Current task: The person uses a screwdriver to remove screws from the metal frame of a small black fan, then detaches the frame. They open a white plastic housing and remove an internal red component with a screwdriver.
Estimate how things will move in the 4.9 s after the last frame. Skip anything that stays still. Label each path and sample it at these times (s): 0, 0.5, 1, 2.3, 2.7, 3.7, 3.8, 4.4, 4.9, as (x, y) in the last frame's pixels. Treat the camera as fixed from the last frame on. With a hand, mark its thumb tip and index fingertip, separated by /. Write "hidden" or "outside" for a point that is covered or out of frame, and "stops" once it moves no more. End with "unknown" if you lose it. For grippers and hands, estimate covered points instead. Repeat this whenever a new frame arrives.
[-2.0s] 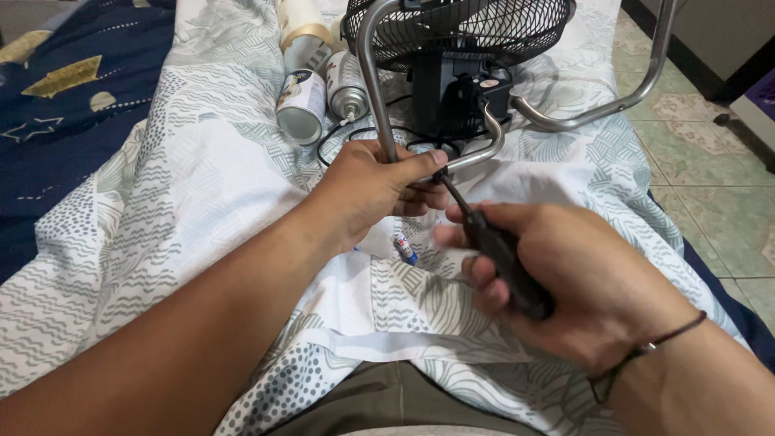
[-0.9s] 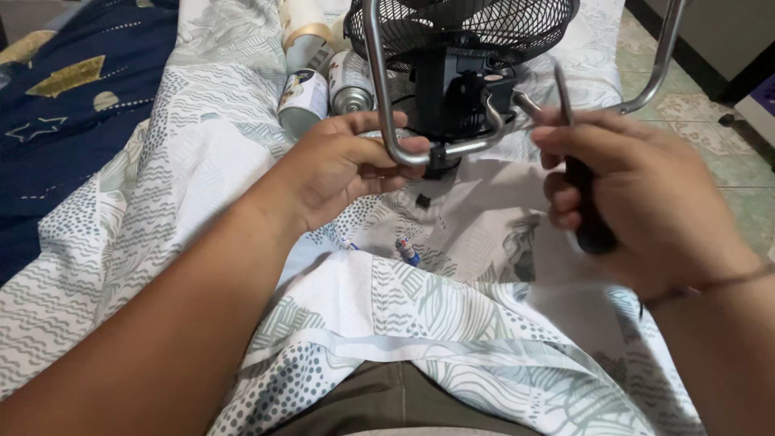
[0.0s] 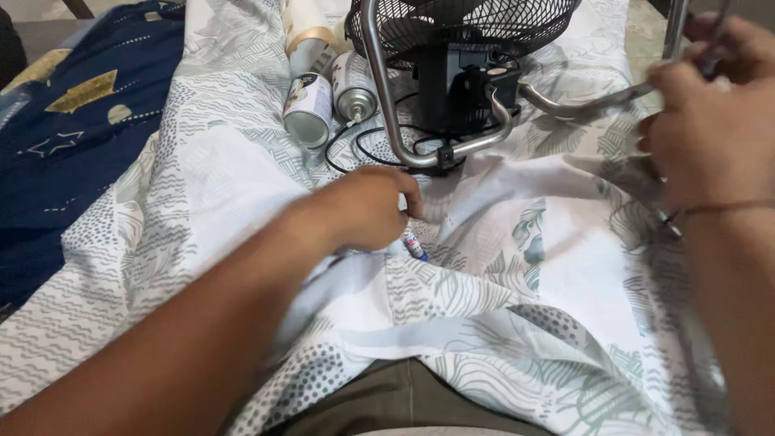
black-handled screwdriver: (708, 61) (656, 96) (634, 162) (615, 166) (638, 164) (634, 197) (630, 197) (634, 197) (632, 222)
small black rubber foot: (434, 207) (439, 210) (562, 139) (600, 104) (592, 105) (576, 128) (576, 127) (576, 124) (575, 135)
left hand: (398, 221)/(411, 214) (424, 197)/(442, 202) (554, 145)/(561, 128) (589, 113)/(614, 90) (586, 119)/(609, 101) (566, 140)/(591, 113) (565, 140)/(591, 114) (570, 140)/(589, 115) (566, 150)/(587, 122)
right hand: (652, 60)/(688, 15) (615, 99)/(631, 70) (596, 143)/(584, 149) (609, 114)/(600, 127) (623, 121)/(609, 136) (614, 197)/(626, 180) (612, 204)/(628, 185) (615, 202)/(626, 180) (655, 194)/(612, 196)

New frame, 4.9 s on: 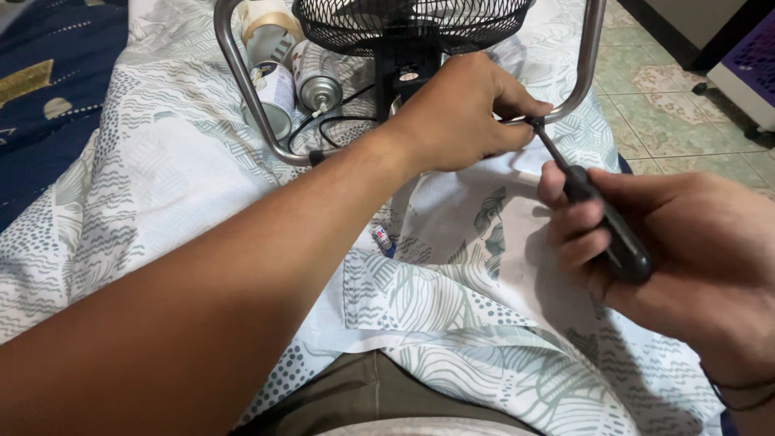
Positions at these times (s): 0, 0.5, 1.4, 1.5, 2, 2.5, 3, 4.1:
black-handled screwdriver: (590, 206) (584, 204) (585, 184) (578, 193) (567, 198) (565, 195) (550, 207) (549, 203)
small black rubber foot: (535, 121) (538, 115) (533, 113) (533, 108) (530, 109) (529, 112) (532, 116) (523, 111)
left hand: (527, 137)/(547, 108) (529, 133)/(546, 106) (530, 128)/(532, 95) (530, 126)/(532, 97) (522, 126)/(517, 107) (523, 128)/(513, 112) (517, 124)/(521, 111) (536, 90)/(531, 119)
right hand: (611, 179)/(571, 181) (604, 177)/(567, 185) (607, 161)/(564, 173) (595, 162)/(548, 170) (583, 178)/(544, 183) (575, 166)/(550, 167) (565, 162)/(530, 185) (556, 147)/(524, 180)

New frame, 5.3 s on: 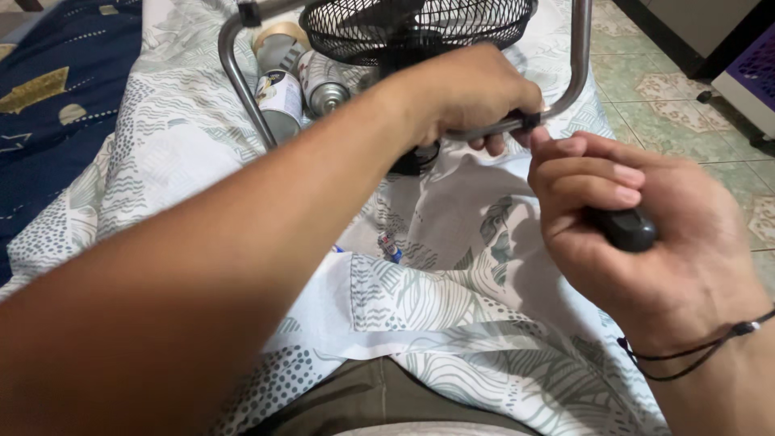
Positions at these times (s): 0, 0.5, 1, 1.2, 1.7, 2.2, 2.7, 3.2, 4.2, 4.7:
small black fan with metal stand: (414, 51) (413, 59) (413, 59) (413, 59) (413, 59) (420, 45) (404, 67) (370, 96) (399, 99) (400, 97)
black-handled screwdriver: (593, 200) (606, 174) (576, 173) (583, 189) (547, 223) (637, 107) (668, 72) (664, 78) (679, 72) (675, 65)
small black rubber foot: (530, 119) (536, 99) (536, 99) (536, 99) (536, 99) (537, 124) hidden hidden hidden hidden
small black rubber foot: hidden hidden hidden hidden hidden (574, 62) (632, 26) (584, 49) (562, 34) (552, 36)
left hand: (536, 101)/(531, 129) (368, 237)/(394, 239) (372, 279)/(382, 272) (434, 221)/(442, 197) (485, 187)/(503, 130) outside (517, 22)/(505, 51) (507, 46)/(498, 71) (513, 61)/(516, 90) outside/(502, 101)
right hand: (589, 142)/(566, 134) (600, 119)/(573, 133) (568, 133)/(546, 137) (540, 144)/(523, 159) (510, 182)/(497, 219) (585, 81)/(583, 85) (628, 35)/(632, 35) (599, 55)/(598, 45) (575, 52)/(584, 31) (574, 44)/(578, 52)

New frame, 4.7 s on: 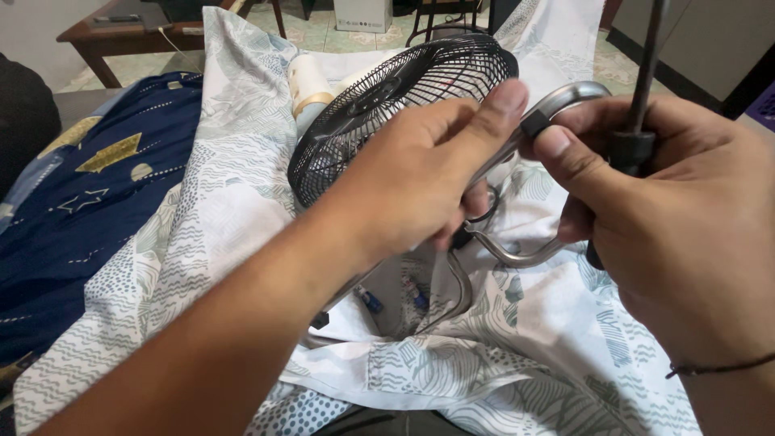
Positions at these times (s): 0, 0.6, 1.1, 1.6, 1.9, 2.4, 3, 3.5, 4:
black-handled screwdriver: (630, 148) (669, 139) (644, 239) (647, 236) (649, 240) (657, 249) (647, 234) (633, 245) (649, 241)
left hand: (512, 102)/(499, 171) (544, 93)/(552, 170) (538, 95)/(551, 168) (537, 93)/(551, 166) (537, 93)/(553, 165) (537, 96)/(545, 168) (539, 90)/(542, 169) (542, 94)/(541, 168) (530, 94)/(545, 159)
right hand: (550, 132)/(556, 135) (593, 147)/(605, 125) (639, 272)/(655, 202) (638, 276)/(660, 211) (636, 274)/(653, 208) (646, 248)/(658, 194) (661, 203)/(587, 211) (645, 217)/(612, 230) (655, 211)/(600, 232)

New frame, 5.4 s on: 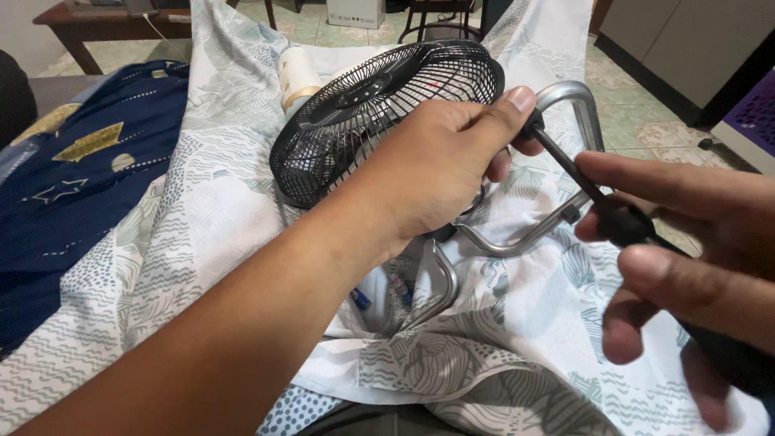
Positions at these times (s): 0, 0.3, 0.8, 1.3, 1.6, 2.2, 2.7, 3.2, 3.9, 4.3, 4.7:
black-handled screwdriver: (648, 245) (641, 235) (646, 233) (652, 238) (642, 220) (631, 217) (628, 218) (623, 229) (618, 241) (628, 210) (590, 233)
small black rubber foot: (570, 213) (570, 215) (567, 212) (565, 213) (563, 212) (563, 206) (558, 208) (556, 206) stops
small black rubber foot: (532, 122) (534, 125) (531, 121) (529, 124) (527, 123) (523, 116) (523, 120) (517, 119) (520, 123) (506, 116) (509, 124)
left hand: (528, 98)/(534, 161) (531, 101)/(502, 173) (529, 95)/(508, 165) (526, 98)/(523, 160) (523, 97)/(527, 158) (516, 94)/(504, 168) (519, 95)/(504, 168) (513, 94)/(494, 172) (514, 99)/(491, 180) (501, 94)/(512, 152) (503, 102)/(507, 164)
right hand: (602, 249)/(588, 173) (612, 263)/(620, 189) (657, 198)/(584, 219) (652, 179)/(590, 228) (621, 222)/(614, 230) (605, 219)/(586, 225) (622, 215)/(579, 235) (630, 202)/(580, 231) (634, 196)/(580, 232) (651, 174)/(594, 221) (631, 189)/(570, 232)

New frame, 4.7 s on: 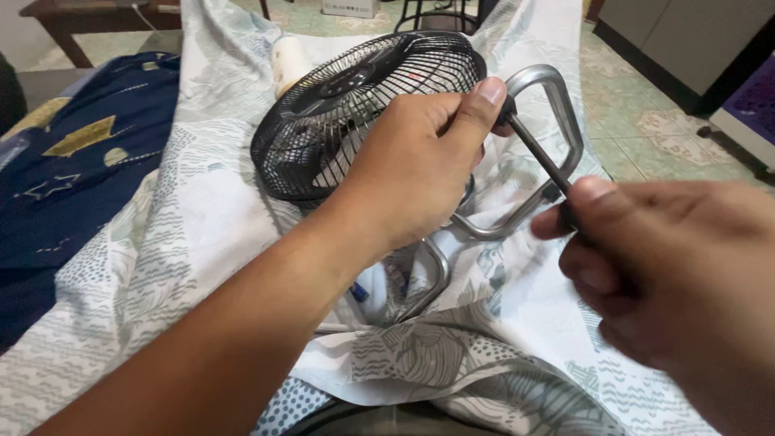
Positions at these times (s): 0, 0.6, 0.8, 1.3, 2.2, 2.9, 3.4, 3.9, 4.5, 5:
small black fan with metal stand: (390, 153) (390, 153) (390, 152) (393, 155) (389, 150) (397, 151) (381, 116) (394, 118) (394, 122) (395, 124)
black-handled screwdriver: (587, 220) (592, 213) (603, 206) (604, 208) (688, 149) (592, 142) (576, 149) (567, 154) (572, 157) (564, 181)
small black rubber foot: (551, 191) (552, 191) hidden hidden (550, 191) (547, 202) (507, 202) (491, 210) (493, 220) (494, 218)
small black rubber foot: (505, 110) (509, 113) (506, 109) (512, 112) (507, 96) (528, 92) (525, 16) (518, 30) (529, 48) (528, 45)
left hand: (499, 88)/(504, 152) (502, 90)/(509, 150) (494, 92)/(508, 146) (501, 89)/(516, 148) (517, 111)/(496, 126) (361, 276)/(347, 213) (190, 52)/(208, 62) (220, 40)/(228, 36) (273, 217)/(254, 149) (242, 170)/(256, 151)
right hand: (629, 175)/(567, 221) (602, 199)/(573, 229) (607, 169)/(553, 207) (593, 185)/(569, 201) (627, 142)/(635, 146) (580, 105)/(560, 148) (576, 88)/(548, 127) (572, 80)/(540, 137) (519, 162)/(538, 155) (507, 218)/(533, 170)

